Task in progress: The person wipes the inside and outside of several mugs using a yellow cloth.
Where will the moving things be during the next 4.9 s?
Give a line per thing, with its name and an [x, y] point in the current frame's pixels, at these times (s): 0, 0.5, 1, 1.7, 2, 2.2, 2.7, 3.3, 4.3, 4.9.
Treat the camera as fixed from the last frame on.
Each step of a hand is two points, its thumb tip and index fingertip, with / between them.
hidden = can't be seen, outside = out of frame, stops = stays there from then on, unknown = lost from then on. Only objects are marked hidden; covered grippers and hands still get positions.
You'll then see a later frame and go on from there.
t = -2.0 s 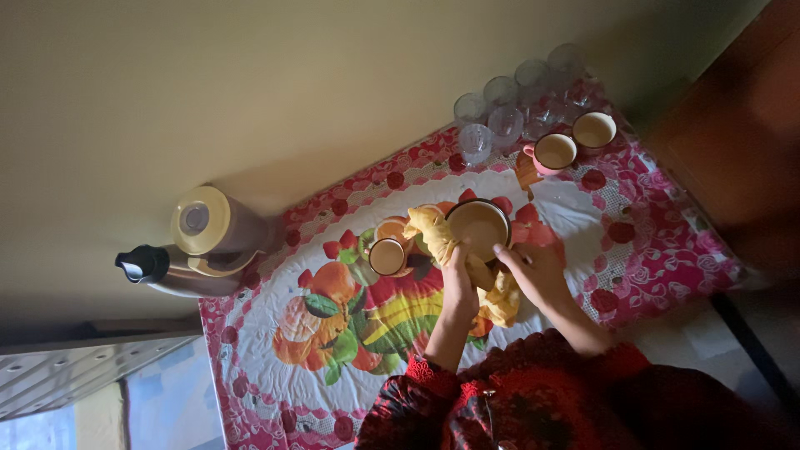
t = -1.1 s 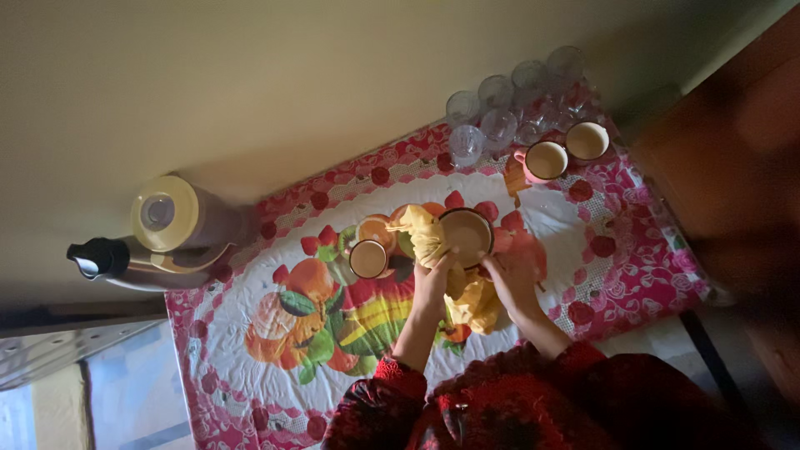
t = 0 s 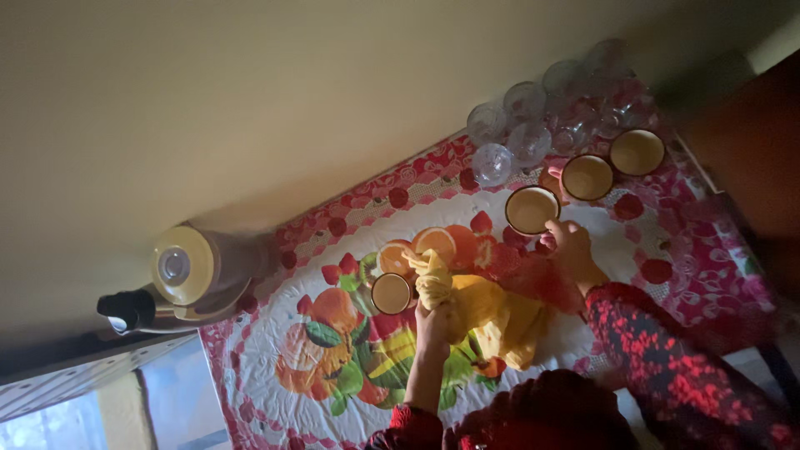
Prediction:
pink mug with dark rim: [532, 211] [523, 186] [524, 180] [527, 201] stops
yellow cloth: [485, 312] [479, 301] [476, 294] [476, 298] [478, 302] [470, 307] [421, 332] [384, 350] [401, 334] [412, 337]
left hand: [450, 305]/[445, 285] [444, 297]/[438, 282] [442, 291]/[439, 279] [447, 288]/[442, 275] [443, 290]/[435, 275] [433, 297]/[423, 283] [385, 327]/[374, 311] [359, 358]/[350, 347] [368, 328]/[361, 320] [377, 316]/[375, 311]
right hand: [541, 237]/[546, 222] [535, 194]/[536, 197] [539, 192]/[540, 195] [537, 219]/[539, 209] [529, 240]/[527, 229] [493, 250]/[484, 234] [420, 282]/[427, 259] [406, 316]/[404, 298] [410, 312]/[417, 299] [427, 309]/[434, 295]

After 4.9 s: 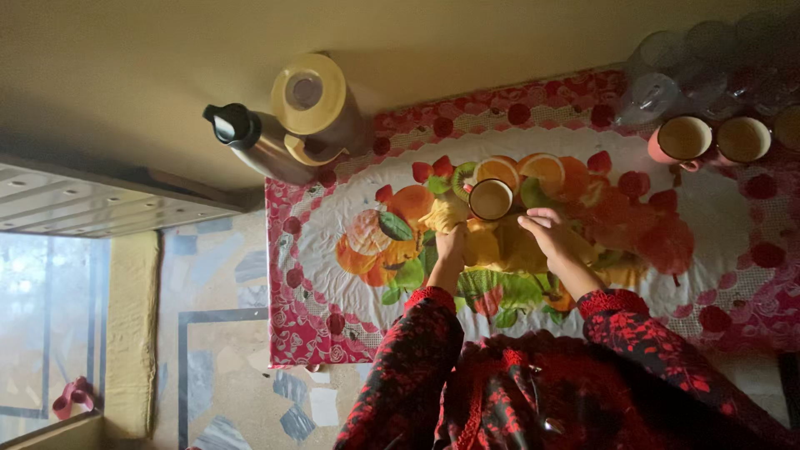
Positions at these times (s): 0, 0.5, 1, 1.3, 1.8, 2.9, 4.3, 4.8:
pink mug with dark rim: [490, 200] [490, 200] [488, 211] [488, 209] [512, 194] [577, 274] [712, 275] [610, 297]
yellow cloth: [496, 243] [504, 243] [509, 252] [507, 250] [512, 224] [562, 304] [650, 368] [580, 342]
left hand: [468, 212]/[464, 209] [471, 231]/[444, 205] [487, 241]/[477, 225] [491, 236]/[485, 227] [503, 233]/[499, 207] [571, 300]/[588, 277] [705, 322]/[709, 306] [565, 372]/[621, 302]
right hand: [520, 219]/[527, 211] [535, 231]/[539, 227] [544, 230]/[548, 227] [543, 224]/[546, 220] [552, 185]/[542, 190] [627, 217]/[571, 198] outside/[692, 194] [663, 232]/[573, 206]

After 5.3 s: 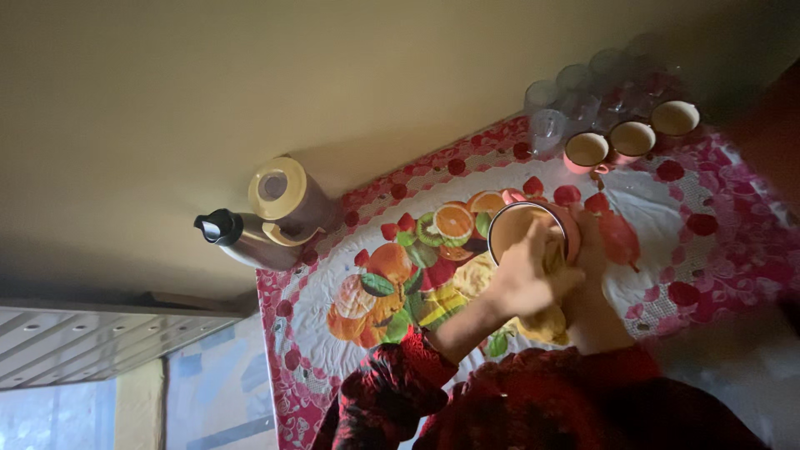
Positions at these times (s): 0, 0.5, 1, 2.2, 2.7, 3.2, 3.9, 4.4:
pink mug with dark rim: [531, 234] [536, 230] [585, 219] [575, 213] [569, 230] [599, 216] [579, 202] [588, 211]
yellow cloth: [530, 300] [546, 289] [538, 277] [543, 273] [526, 275] [543, 272] [584, 283] [548, 277]
left hand: [578, 276]/[559, 232] [587, 237]/[588, 238] [643, 252]/[610, 240] [639, 228]/[621, 204] [623, 265]/[604, 249] [619, 259]/[627, 238] [636, 236]/[598, 229] [649, 225]/[630, 223]
right hand: [580, 198]/[541, 208] [573, 200]/[541, 209] [626, 181]/[593, 189] [609, 183]/[582, 187] [602, 190]/[561, 199] [644, 186]/[600, 186] [636, 168]/[577, 169] [637, 180]/[577, 180]

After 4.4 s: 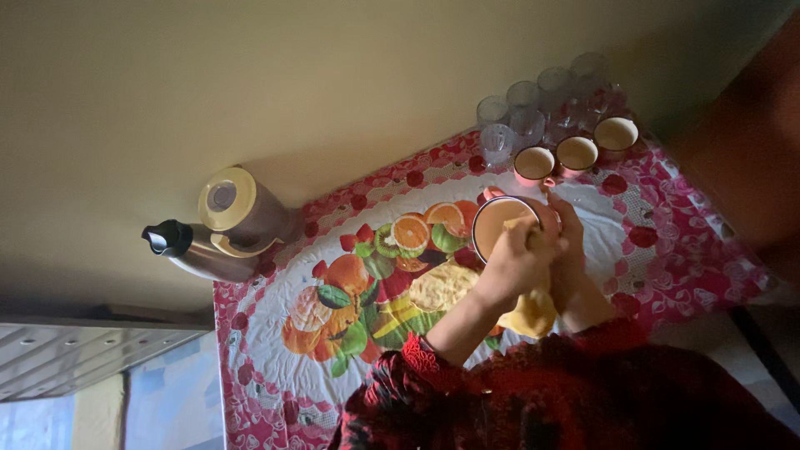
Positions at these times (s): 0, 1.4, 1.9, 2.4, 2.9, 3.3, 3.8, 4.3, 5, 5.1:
pink mug with dark rim: [511, 229] [507, 256] [512, 251] [510, 247] [512, 244] [524, 232] [521, 248] [526, 256] [536, 244] [536, 249]
yellow cloth: [475, 292] [462, 299] [447, 288] [445, 283] [451, 289] [459, 294] [452, 281] [456, 288] stops
left hand: [564, 243]/[550, 241] [548, 291]/[533, 271] [537, 303]/[517, 265] [530, 310]/[535, 255] [525, 294]/[521, 269] [572, 302]/[559, 267] [513, 293]/[518, 272] [548, 299]/[544, 277] [589, 292]/[571, 248] [565, 303]/[553, 268]
right hand: [552, 200]/[502, 199] [549, 217]/[501, 223] [550, 210]/[492, 217] [551, 201]/[505, 209] [553, 205]/[505, 209] [565, 208]/[523, 211] [566, 206]/[513, 201] [569, 216]/[512, 214] [613, 246]/[568, 198] [583, 201]/[527, 202]

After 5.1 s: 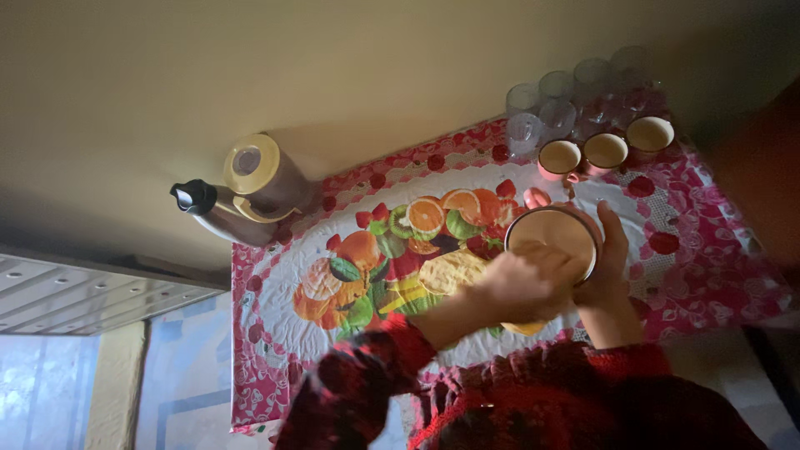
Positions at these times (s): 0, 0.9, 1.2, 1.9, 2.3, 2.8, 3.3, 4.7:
pink mug with dark rim: [552, 245] [544, 257] [550, 251] [550, 246] [541, 234] [531, 252] [523, 246] [465, 227]
yellow cloth: [468, 276] [488, 312] [488, 315] [494, 305] [472, 283] [492, 309] [460, 281] [397, 297]
left hand: [575, 303]/[568, 266] [519, 295]/[524, 286] [531, 304]/[532, 287] [526, 292]/[533, 273] [570, 281]/[560, 277] [521, 292]/[523, 278] [542, 286]/[534, 272] [428, 293]/[434, 231]
right hand: [609, 200]/[549, 196] [588, 215]/[540, 219] [600, 209]/[551, 205] [600, 210]/[545, 208] [602, 216]/[551, 210] [581, 220]/[537, 214] [573, 214]/[533, 211] [513, 211]/[475, 190]

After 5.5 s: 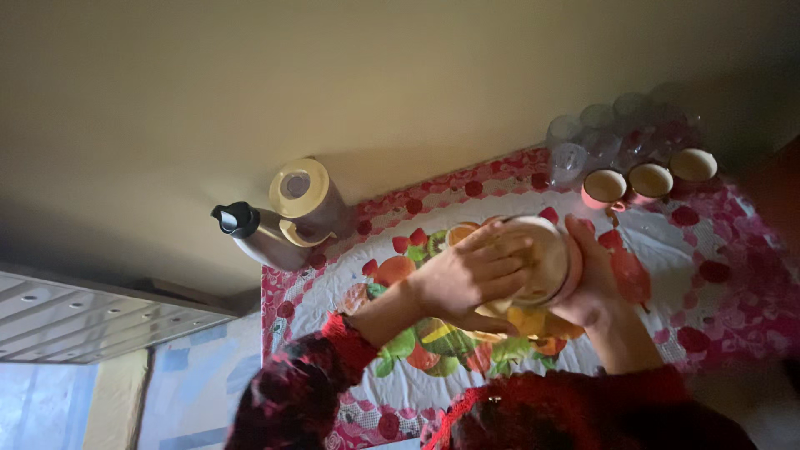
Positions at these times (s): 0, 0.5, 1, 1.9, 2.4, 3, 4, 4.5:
pink mug with dark rim: [535, 260] [516, 252] [527, 257] [529, 232] [532, 231] [517, 231] [503, 258] [511, 243]
yellow cloth: [519, 306] [508, 347] [504, 310] [493, 314] [516, 321] [527, 332] [496, 329] [526, 335]
left hand: [514, 326]/[519, 276] [547, 312]/[528, 304] [504, 289]/[515, 262] [533, 277]/[534, 260] [556, 274]/[540, 257] [564, 267]/[543, 259] [509, 296]/[514, 278] [557, 268]/[536, 265]
right hand: [575, 219]/[522, 229] [576, 235]/[523, 231] [586, 236]/[528, 232] [575, 220]/[537, 208] [583, 217]/[545, 208] [579, 213]/[539, 209] [547, 223]/[510, 225] [563, 224]/[520, 213]

